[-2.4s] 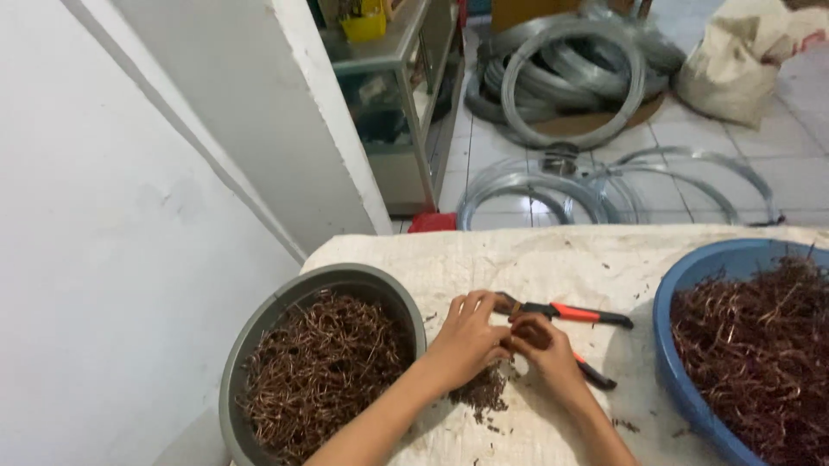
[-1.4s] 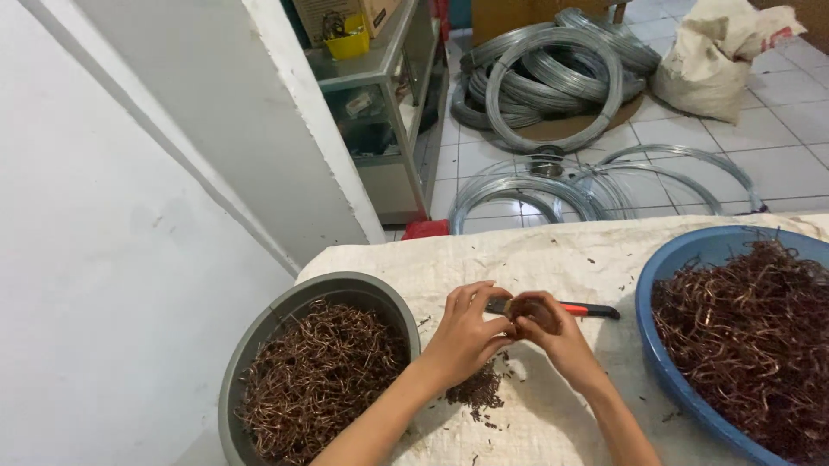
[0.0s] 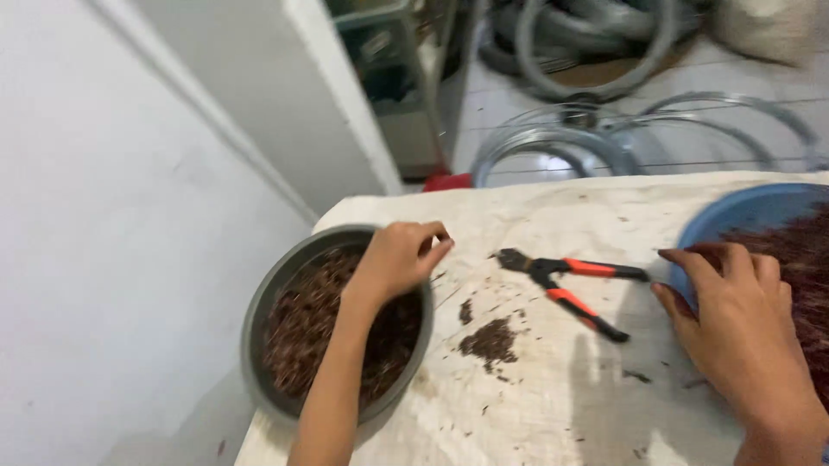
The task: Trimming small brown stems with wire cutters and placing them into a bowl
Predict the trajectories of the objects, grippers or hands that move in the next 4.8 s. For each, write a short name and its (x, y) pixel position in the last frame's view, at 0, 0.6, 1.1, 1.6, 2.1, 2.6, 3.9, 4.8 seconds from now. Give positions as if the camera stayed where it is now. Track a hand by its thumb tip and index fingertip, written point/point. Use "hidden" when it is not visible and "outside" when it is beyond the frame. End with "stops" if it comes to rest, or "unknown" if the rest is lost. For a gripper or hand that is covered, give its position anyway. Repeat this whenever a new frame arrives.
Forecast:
small bent brown stem: hidden hidden hidden hidden (399, 262) (493, 261) (500, 271) (499, 275)
left hand: (446, 246)/(443, 239) (365, 292)/(365, 298) (379, 292)/(376, 287) (382, 280)/(379, 279) (367, 256)/(372, 261) (475, 269)/(475, 251) (490, 278)/(480, 271) (493, 281)/(483, 274)
right hand: (663, 295)/(678, 257) (428, 330)/(420, 317) (403, 297)/(393, 292) (395, 303)/(378, 291) (421, 265)/(414, 251) (503, 273)/(504, 255) (501, 277)/(519, 240) (499, 277)/(501, 262)

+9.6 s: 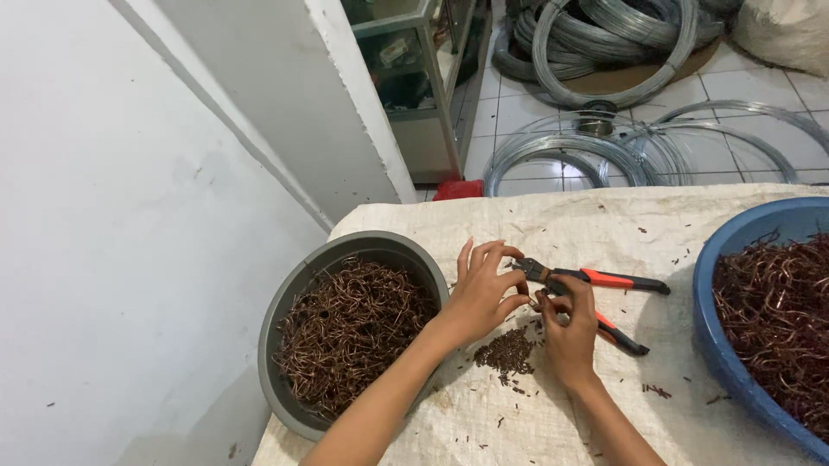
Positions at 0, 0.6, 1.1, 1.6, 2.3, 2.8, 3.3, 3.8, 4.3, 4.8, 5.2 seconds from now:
small bent brown stem: (535, 299) (535, 300) (535, 300) (535, 300) (538, 299) (533, 295) (535, 299) (536, 300) (540, 292) (537, 289) (530, 278)
left hand: (526, 300)/(519, 291) (526, 300)/(519, 292) (525, 300)/(519, 290) (526, 300)/(520, 289) (528, 303)/(522, 297) (527, 300)/(520, 295) (527, 301)/(520, 297) (525, 303)/(520, 300) (528, 297)/(525, 294) (528, 293)/(522, 289) (522, 283)/(516, 278)
right hand: (538, 298)/(554, 277) (542, 303)/(550, 282) (538, 300)/(551, 284) (538, 300)/(549, 283) (538, 296)/(556, 285) (530, 296)/(550, 280) (579, 338)/(608, 274) (587, 312)/(604, 267) (585, 301)/(595, 325) (578, 311)/(585, 324) (586, 315)/(592, 305)

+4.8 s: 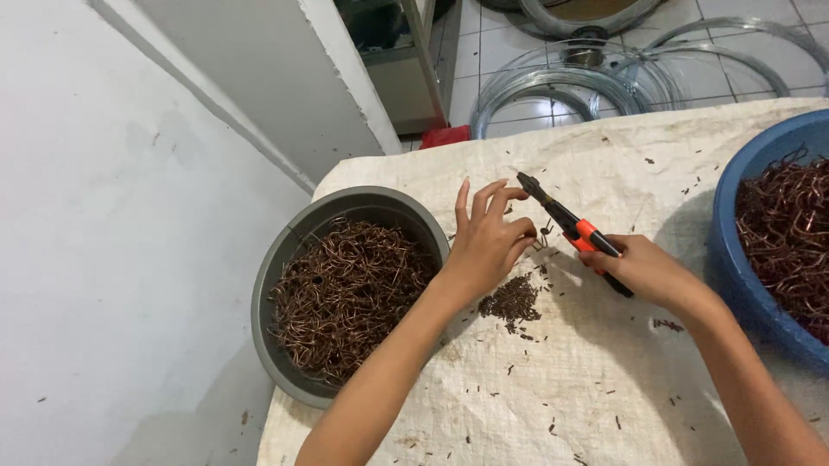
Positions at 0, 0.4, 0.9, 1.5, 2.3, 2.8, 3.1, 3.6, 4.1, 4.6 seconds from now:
orange and black wire cutters: (570, 225) (585, 213) (574, 222) (581, 223) (585, 232) (576, 238) (577, 240) (579, 239) (587, 243) (582, 238)
small bent brown stem: (543, 237) (535, 226) (528, 220) (521, 208) (536, 211) (526, 220) (527, 223) (528, 221) stops
left hand: (533, 241)/(527, 238) (527, 232)/(520, 227) (520, 228)/(514, 224) (514, 215)/(505, 216) (525, 224)/(520, 221) (519, 227)/(519, 228) (518, 229)/(519, 232) (518, 227)/(522, 228) (532, 235)/(534, 233) (530, 239)/(526, 238)
right hand: (584, 257)/(590, 271) (590, 261)/(596, 251) (577, 269)/(585, 238) (593, 264)/(613, 204) (598, 261)/(614, 226) (593, 275)/(614, 227) (584, 275)/(611, 219) (575, 275)/(611, 222) (596, 273)/(610, 232) (594, 271)/(611, 227)

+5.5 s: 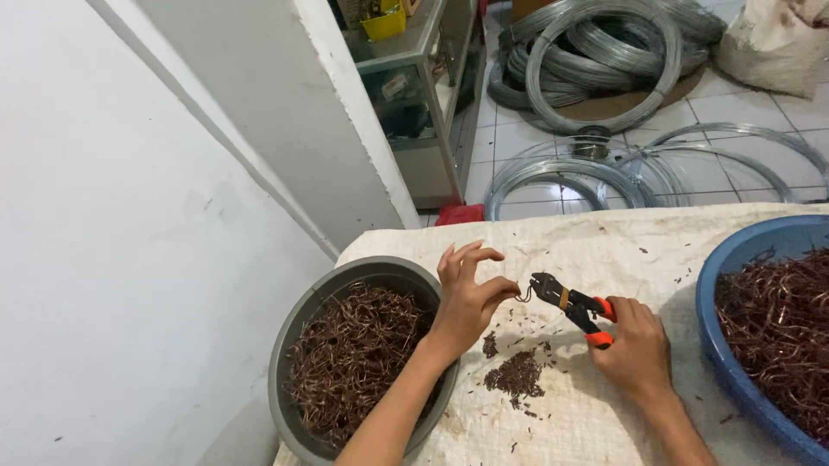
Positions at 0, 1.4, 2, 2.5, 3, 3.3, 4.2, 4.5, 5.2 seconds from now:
orange and black wire cutters: (583, 308) (569, 301) (563, 311) stops
small bent brown stem: (526, 293) (512, 299) (616, 295) hidden hidden hidden hidden hidden hidden
left hand: (520, 295)/(515, 293) (506, 305)/(501, 297) (605, 313)/(596, 305) (749, 358)/(776, 327) (552, 371)/(549, 302) (429, 337)/(420, 312) (403, 334)/(404, 321) (395, 328)/(396, 314) (383, 312)/(375, 310)
right hand: (602, 337)/(607, 304) (594, 328)/(610, 299) (605, 319)/(620, 274) outside (579, 336)/(607, 296) (470, 330)/(459, 310) (427, 303)/(425, 299) (416, 310)/(417, 301) (408, 292)/(416, 294)

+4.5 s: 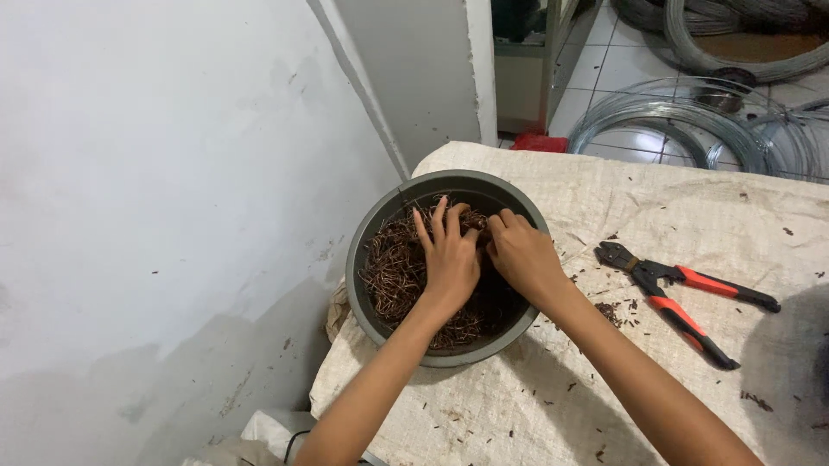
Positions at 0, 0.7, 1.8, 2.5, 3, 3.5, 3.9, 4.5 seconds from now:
small brown stem: hidden hidden hidden (503, 237) (661, 300) (671, 304) (656, 304) (652, 311)
left hand: (469, 253)/(474, 239) (465, 234)/(459, 230) (448, 223)/(441, 222) (489, 236)/(476, 235) (652, 312)/(646, 299) (665, 311)/(655, 305) (656, 304)/(653, 295) (647, 314)/(642, 309)
right hand: (496, 241)/(498, 232) (498, 221)/(505, 224) (499, 235)/(500, 230) (518, 241)/(517, 233) (677, 298)/(675, 290) (730, 308)/(739, 301) (653, 329)/(652, 315) (660, 306)/(658, 296)

